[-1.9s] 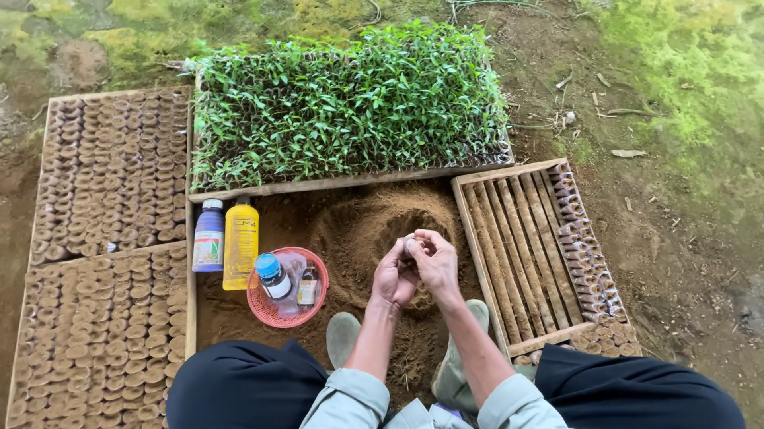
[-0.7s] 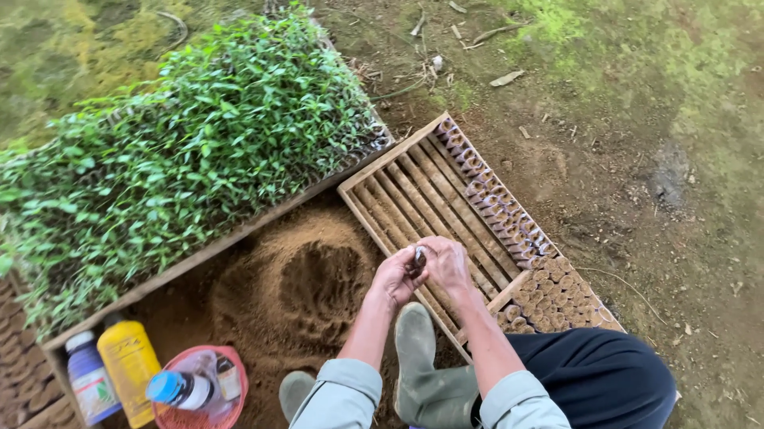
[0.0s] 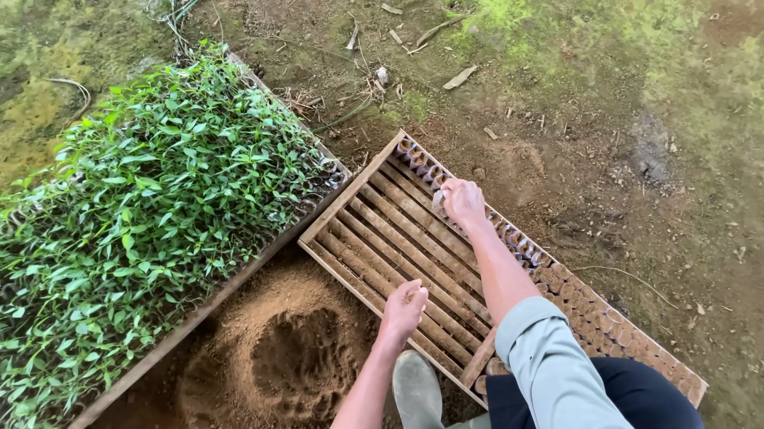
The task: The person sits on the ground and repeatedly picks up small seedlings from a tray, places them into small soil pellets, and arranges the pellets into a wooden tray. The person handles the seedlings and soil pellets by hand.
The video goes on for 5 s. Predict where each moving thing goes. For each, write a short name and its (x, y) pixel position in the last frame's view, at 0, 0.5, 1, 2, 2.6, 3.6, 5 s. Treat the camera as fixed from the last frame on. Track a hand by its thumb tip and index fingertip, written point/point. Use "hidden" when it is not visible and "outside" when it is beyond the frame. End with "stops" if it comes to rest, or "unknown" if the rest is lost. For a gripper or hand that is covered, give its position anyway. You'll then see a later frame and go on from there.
left hand: (424, 292)/(418, 283) (414, 303)/(410, 291) (347, 349)/(349, 337) (291, 393)/(301, 393) (270, 418)/(275, 415) outside/(261, 426) (220, 427)/(238, 421)
right hand: (445, 192)/(438, 190) (452, 192)/(441, 198) (397, 235)/(397, 253) (308, 367)/(318, 370) (232, 414)/(235, 410) (202, 426)/(202, 427) (254, 375)/(261, 384)

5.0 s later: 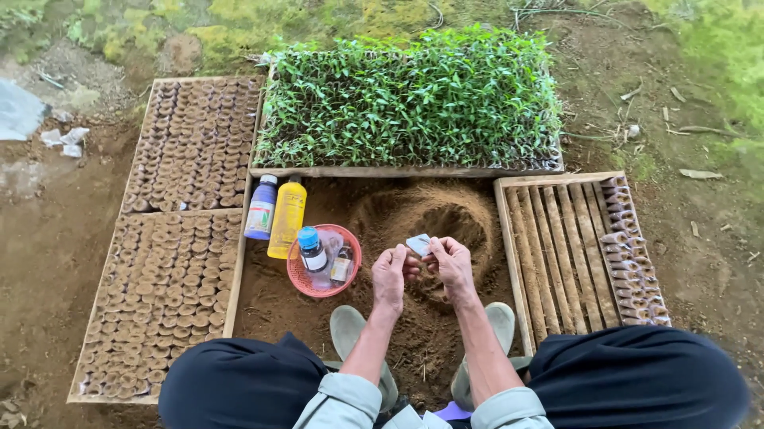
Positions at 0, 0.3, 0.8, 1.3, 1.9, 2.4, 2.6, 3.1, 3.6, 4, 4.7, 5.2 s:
small clear plastic seedling bag: (419, 244) (431, 247) (436, 247) (454, 251) (448, 258) (438, 257) (436, 265) (429, 272) (434, 272) (429, 272) (412, 261) (411, 265)
left hand: (400, 246)/(409, 253) (408, 239)/(418, 251) (425, 247)/(425, 252) (447, 247)/(447, 255) (443, 253)/(443, 260) (432, 255)/(433, 259) (425, 253)/(432, 259) (430, 258)/(430, 264) (433, 261)/(435, 267) (429, 262)/(429, 268) (409, 260)/(410, 265) (403, 260)/(408, 261)
right hand: (432, 238)/(429, 248) (445, 238)/(441, 250) (463, 232)/(448, 250) (465, 242)/(459, 244) (464, 234)/(456, 252) (438, 258)/(443, 254) (437, 265)/(438, 260) (434, 269)/(435, 271) (440, 268)/(440, 271) (433, 269)/(436, 269) (428, 296)/(439, 282) (440, 273)/(440, 269)

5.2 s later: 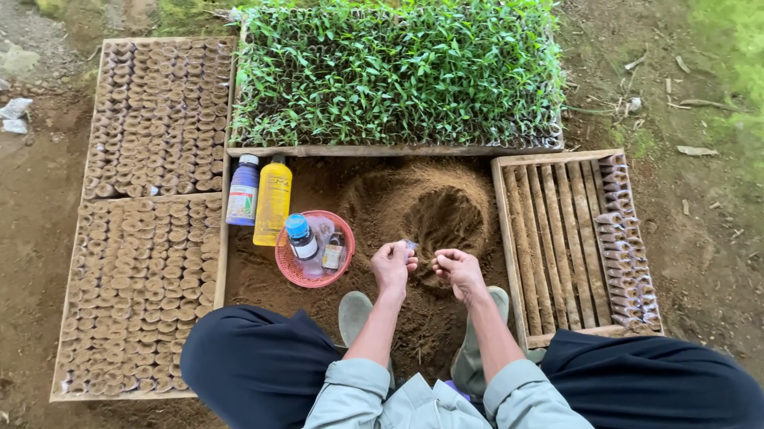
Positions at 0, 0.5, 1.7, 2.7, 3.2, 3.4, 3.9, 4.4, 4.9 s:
right hand: (438, 258)/(438, 252) (418, 255)/(420, 257) (436, 251)/(430, 250) (439, 255)/(424, 245) (422, 258)/(425, 258) (425, 256)/(429, 257) (439, 236)/(443, 236) (430, 271)/(431, 254) (449, 250)/(450, 245)

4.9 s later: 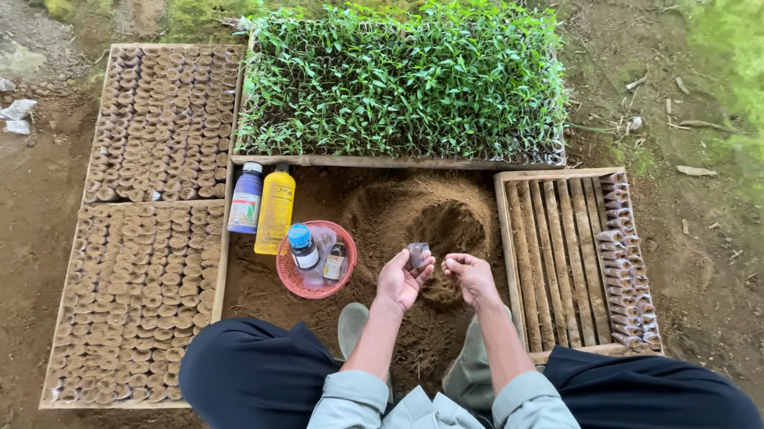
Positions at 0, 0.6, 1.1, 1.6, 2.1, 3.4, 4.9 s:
right hand: (448, 260)/(448, 255) (441, 253)/(433, 244) (435, 257)/(423, 250) (451, 277)/(461, 274) (444, 277)/(443, 273) (439, 242)/(435, 231) (451, 242)/(449, 235)

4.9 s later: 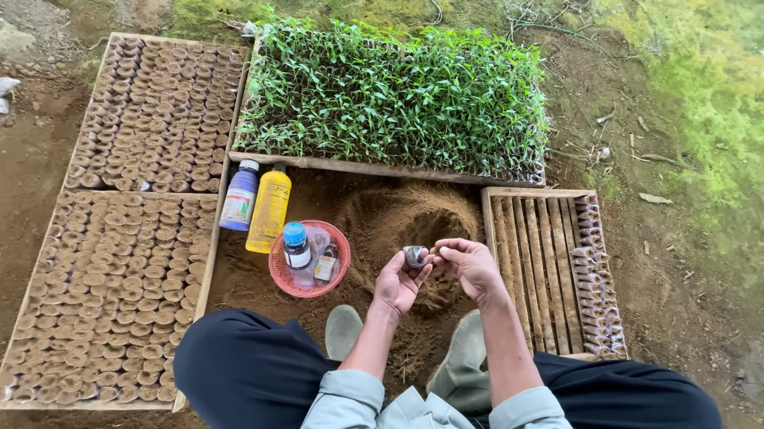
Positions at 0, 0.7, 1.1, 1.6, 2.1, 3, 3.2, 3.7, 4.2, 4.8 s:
right hand: (442, 249)/(439, 242) (437, 255)/(424, 247) (428, 258)/(421, 246) (419, 266)/(418, 264) (433, 253)/(435, 245) (446, 258)/(445, 251) (440, 254)/(437, 248) (431, 260)/(423, 254) (434, 259)/(423, 253) (424, 266)/(423, 262)

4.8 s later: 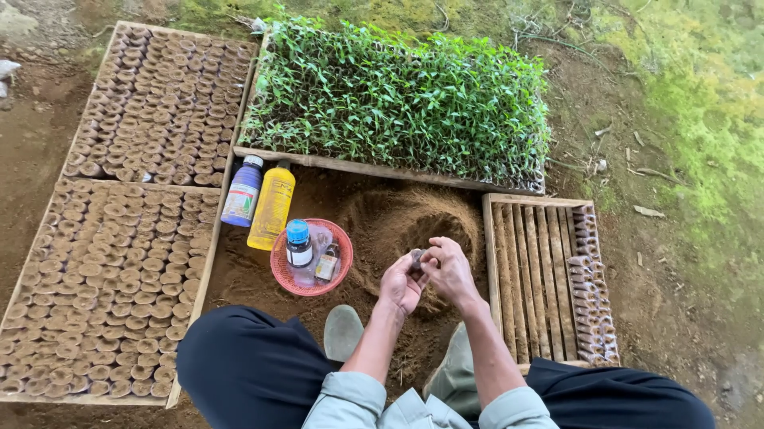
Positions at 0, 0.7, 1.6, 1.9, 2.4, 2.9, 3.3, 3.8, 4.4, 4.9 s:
right hand: (425, 267)/(424, 263) (426, 266)/(424, 262) (425, 279)/(424, 273) (442, 258)/(441, 251) (433, 257)/(426, 248) (439, 258)/(424, 251) (433, 258)/(421, 251) (424, 266)/(422, 263) (415, 290)/(419, 272) (433, 273)/(433, 269)

